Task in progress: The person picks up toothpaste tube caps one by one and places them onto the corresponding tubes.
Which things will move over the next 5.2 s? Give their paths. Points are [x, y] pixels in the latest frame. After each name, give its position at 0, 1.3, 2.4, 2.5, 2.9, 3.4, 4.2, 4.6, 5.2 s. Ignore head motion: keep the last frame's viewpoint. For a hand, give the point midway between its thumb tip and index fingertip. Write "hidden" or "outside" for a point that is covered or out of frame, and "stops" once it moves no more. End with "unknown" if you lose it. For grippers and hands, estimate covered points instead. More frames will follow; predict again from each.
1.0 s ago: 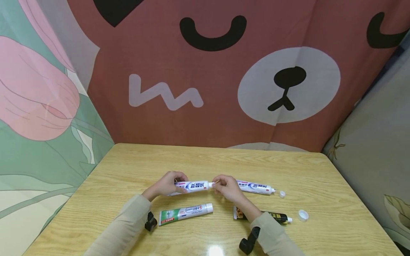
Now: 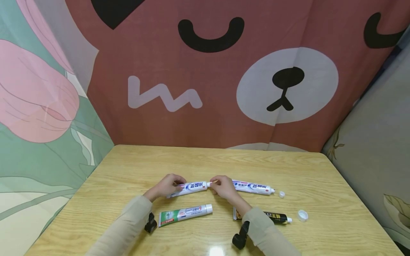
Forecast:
left hand: [186, 186] [201, 188] [231, 198] [234, 198] [244, 202] [254, 201] [259, 212] [260, 215] [259, 216]
right hand: [211, 184] [233, 194] [273, 203] [277, 202] [290, 202] [302, 204] [304, 216] stops

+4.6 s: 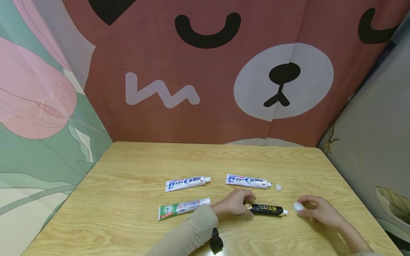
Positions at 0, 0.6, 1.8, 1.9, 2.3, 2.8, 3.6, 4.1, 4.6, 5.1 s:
black toothpaste tube: [259, 209] [259, 209] [260, 200] stops
large white cap: [298, 206] [297, 205] [293, 200] stops
left hand: [256, 209] [255, 210] [259, 202] stops
right hand: [298, 208] [298, 207] [295, 202] [295, 201] [294, 200] [294, 202] [295, 198] [295, 196] [295, 200] [295, 200]

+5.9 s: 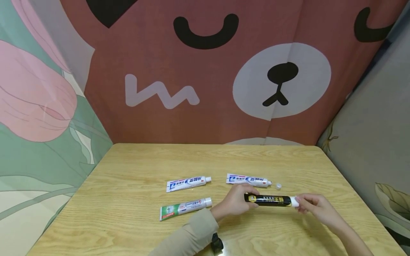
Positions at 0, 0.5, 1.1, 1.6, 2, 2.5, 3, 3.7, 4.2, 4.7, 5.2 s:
large white cap: [295, 202] [294, 200] [294, 200] [295, 201] [295, 202] [293, 202] [291, 202] [290, 204] [288, 207] stops
left hand: [262, 200] [261, 200] [262, 200] [262, 201] [262, 201] [260, 201] [261, 202] [258, 204] [257, 203] [256, 191] [255, 181]
right hand: [298, 200] [298, 201] [297, 201] [298, 200] [297, 203] [295, 202] [294, 202] [291, 203] [291, 204] [296, 201] [293, 192]

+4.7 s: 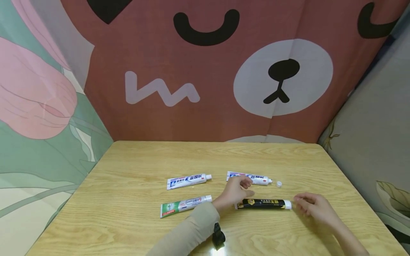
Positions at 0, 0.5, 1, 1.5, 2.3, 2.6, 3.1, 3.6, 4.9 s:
left hand: [256, 189] [255, 179] [255, 178] [253, 178] [253, 181] [253, 180] [256, 177] [257, 176] [261, 178]
right hand: [296, 198] [293, 190] [286, 185] [280, 183] [280, 185] [281, 184] [281, 181] [284, 176] [283, 178]

